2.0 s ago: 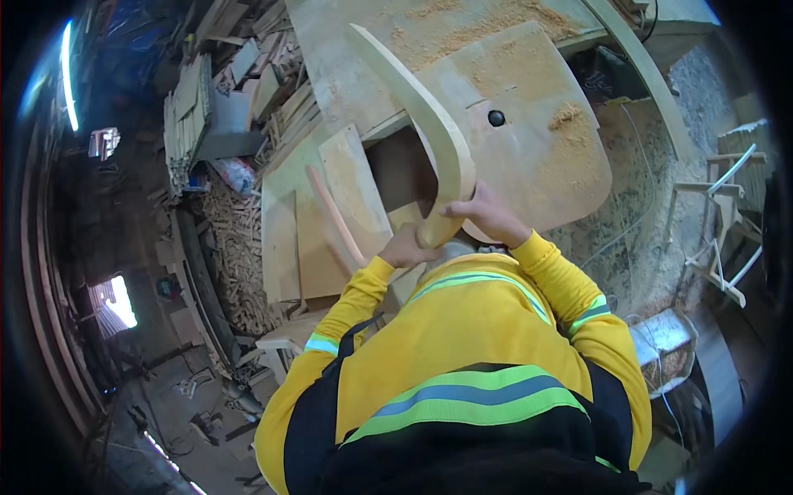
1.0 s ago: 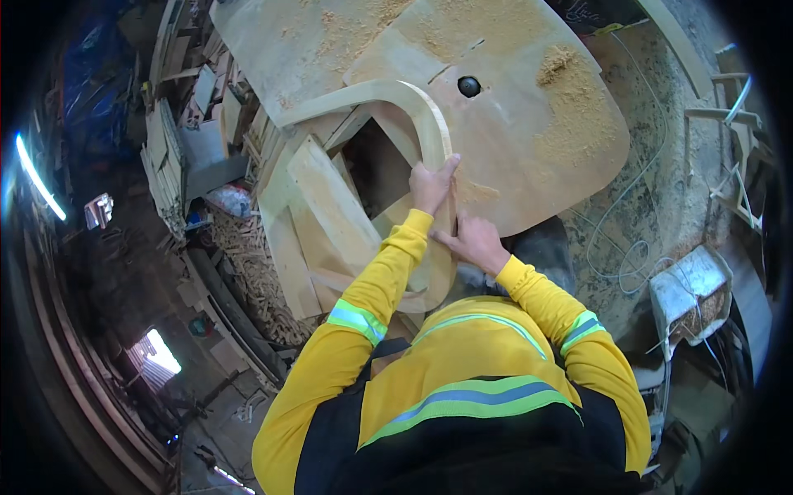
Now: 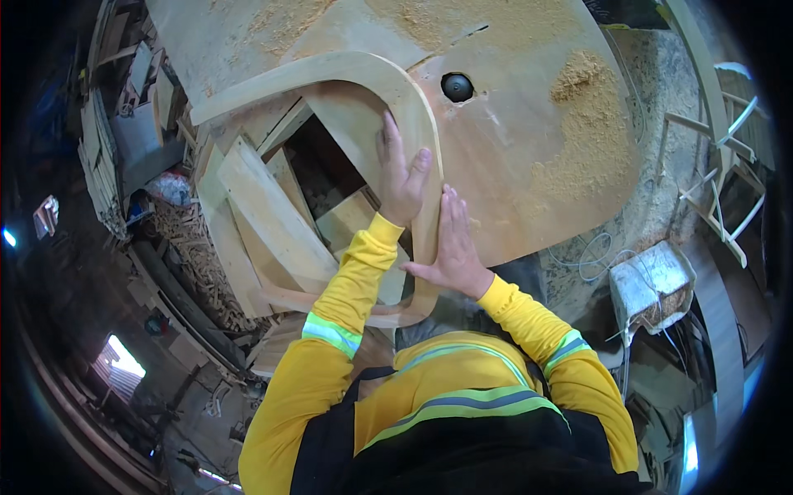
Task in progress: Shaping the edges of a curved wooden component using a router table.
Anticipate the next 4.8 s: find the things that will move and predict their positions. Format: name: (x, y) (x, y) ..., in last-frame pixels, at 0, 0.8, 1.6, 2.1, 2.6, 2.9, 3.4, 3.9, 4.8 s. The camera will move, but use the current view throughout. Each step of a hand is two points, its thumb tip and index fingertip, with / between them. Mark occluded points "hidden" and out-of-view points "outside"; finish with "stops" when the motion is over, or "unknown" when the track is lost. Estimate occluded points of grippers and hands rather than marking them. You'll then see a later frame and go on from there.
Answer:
curved U-shaped wooden frame: (428, 179) (440, 155) (451, 147) (453, 144) (459, 140) stops
left hand: (428, 153)/(389, 114) (445, 158)/(406, 118) (454, 158)/(415, 116) (458, 160)/(418, 117) unknown
right hand: (410, 261)/(448, 194) (427, 258)/(462, 198) (430, 258)/(470, 200) stops

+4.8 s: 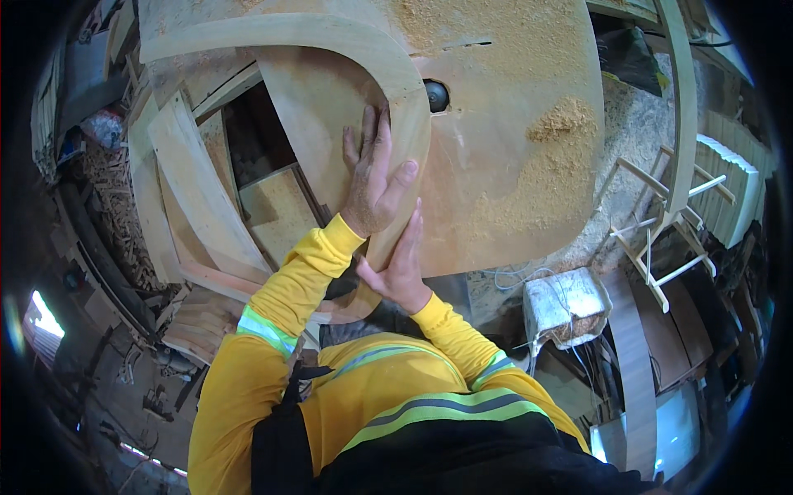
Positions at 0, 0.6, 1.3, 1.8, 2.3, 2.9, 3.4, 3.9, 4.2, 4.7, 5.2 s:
curved U-shaped wooden frame: (412, 144) (413, 144) (402, 153) (399, 142) (396, 129) (403, 124) (408, 113) (408, 100) (410, 93) (408, 88) (404, 83)

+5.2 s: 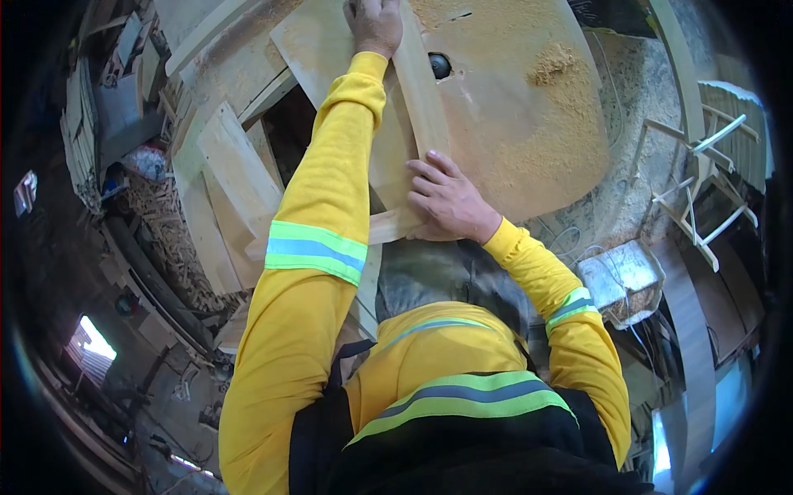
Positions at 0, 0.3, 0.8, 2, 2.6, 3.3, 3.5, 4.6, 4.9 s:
curved U-shaped wooden frame: (413, 64) (411, 62) (408, 50) (404, 53) (405, 50) (398, 41) (399, 38) (384, 38) (382, 33)
left hand: outside (396, 37)/(366, 23) (403, 58)/(374, 37) (388, 27)/(357, 11) (381, 18)/(351, 7) (376, 17)/(344, 11) (373, 16)/(340, 10) (357, 15)/(326, 14) (352, 13)/(320, 14)
right hand: (417, 234)/(416, 201) (416, 232)/(413, 201) (415, 227)/(415, 195) (374, 220)/(367, 201) (377, 212)/(367, 194) (391, 211)/(375, 193) (394, 210)/(375, 192) (399, 206)/(382, 194) (402, 201)/(385, 190)

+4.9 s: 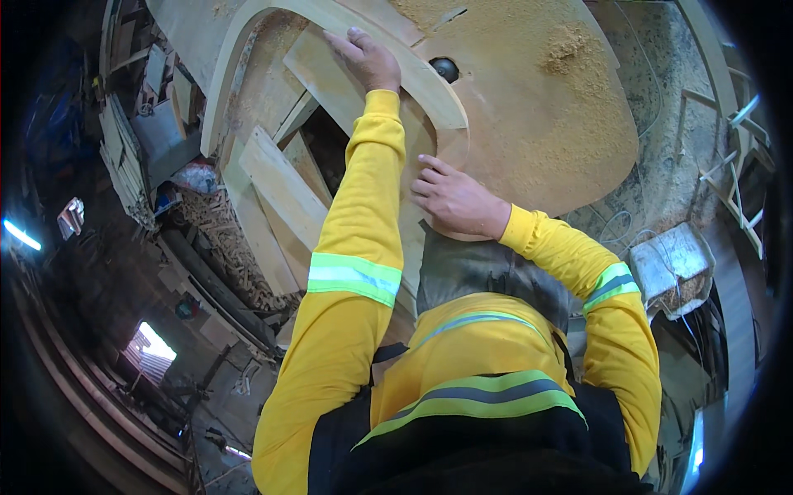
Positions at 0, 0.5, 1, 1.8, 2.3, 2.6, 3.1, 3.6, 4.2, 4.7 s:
curved U-shaped wooden frame: (385, 45) (366, 44) (377, 44) (372, 47) (376, 47) (376, 51) stops
left hand: (351, 30)/(324, 35) (339, 32)/(311, 34) (339, 33)/(314, 39) (328, 36)/(306, 45) (327, 37)/(304, 47) (323, 35)/(300, 36) (319, 34)/(301, 35) stops
right hand: (432, 206)/(415, 197) (433, 203)/(418, 196) (437, 201)/(421, 197) (436, 198)/(422, 192) (439, 198)/(425, 191) (444, 197)/(422, 190) (450, 196)/(419, 187) stops

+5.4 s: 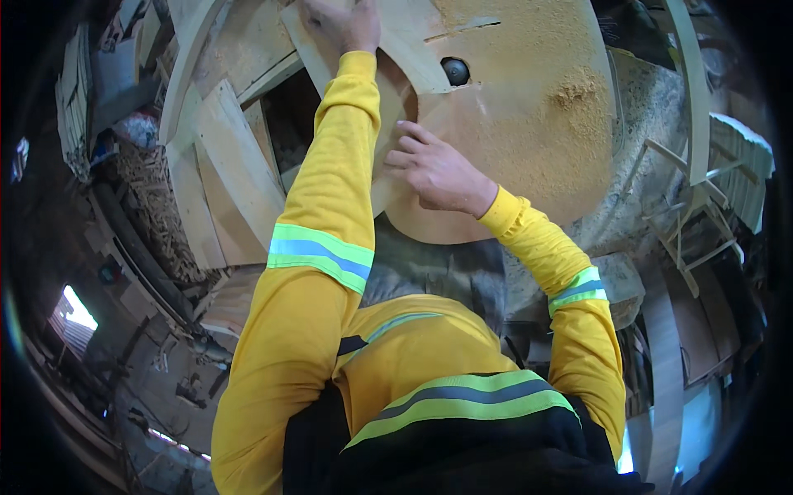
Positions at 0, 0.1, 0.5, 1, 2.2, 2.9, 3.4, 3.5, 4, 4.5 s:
curved U-shaped wooden frame: (378, 20) (371, 20) (346, 30) (306, 39) (266, 55) (268, 75) (283, 72) stops
left hand: outside outside (350, 6)/(299, 10) (331, 16)/(276, 33) (232, 231)/(226, 226) (225, 208)/(215, 211) (229, 200)/(219, 203) (229, 197)/(219, 201) (232, 191)/(218, 189) (232, 195)/(217, 191)
right hand: (416, 186)/(386, 171) (401, 184)/(377, 173) (392, 198)/(375, 187) (409, 192)/(388, 181) (415, 222)/(421, 169) (413, 245)/(439, 195) (412, 252)/(441, 209) (415, 250)/(444, 205) (419, 224)/(411, 207) (428, 233)/(420, 214)

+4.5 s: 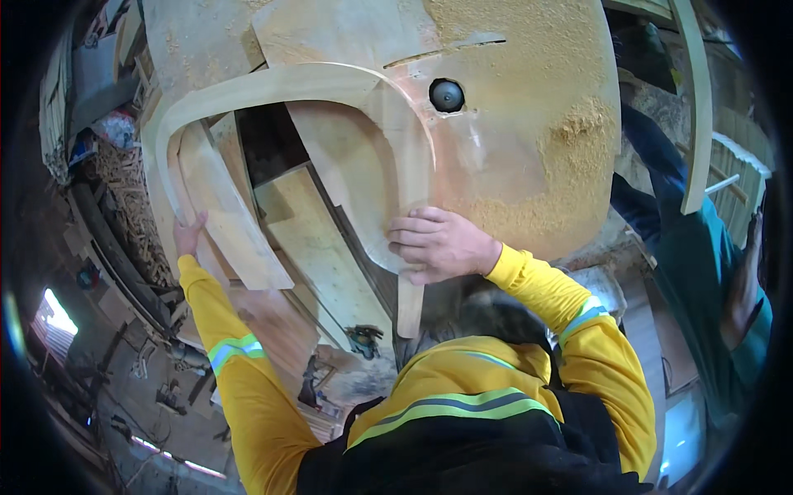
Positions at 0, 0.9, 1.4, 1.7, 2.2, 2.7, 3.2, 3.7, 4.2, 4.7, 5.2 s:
curved U-shaped wooden frame: (263, 87) (273, 83) (277, 79) (277, 77) (280, 75) (278, 76) (284, 74) (282, 75) (280, 74) (285, 60) (266, 48)
left hand: (205, 212)/(190, 206) (208, 212)/(192, 205) (209, 213)/(193, 203) (208, 213)/(192, 203) (208, 212)/(193, 201) (207, 212)/(190, 201) (208, 211)/(192, 199) (207, 212)/(191, 199) (207, 212)/(189, 199) (210, 207)/(190, 195) (204, 200)/(182, 186)
right hand: (408, 269)/(401, 249) (440, 269)/(408, 246) (441, 262)/(411, 244) (441, 261)/(412, 244) (442, 260)/(414, 244) (444, 267)/(414, 243) (446, 265)/(415, 243) (446, 266)/(415, 243) (450, 266)/(416, 241) (438, 257)/(417, 230) (416, 228)/(409, 190)

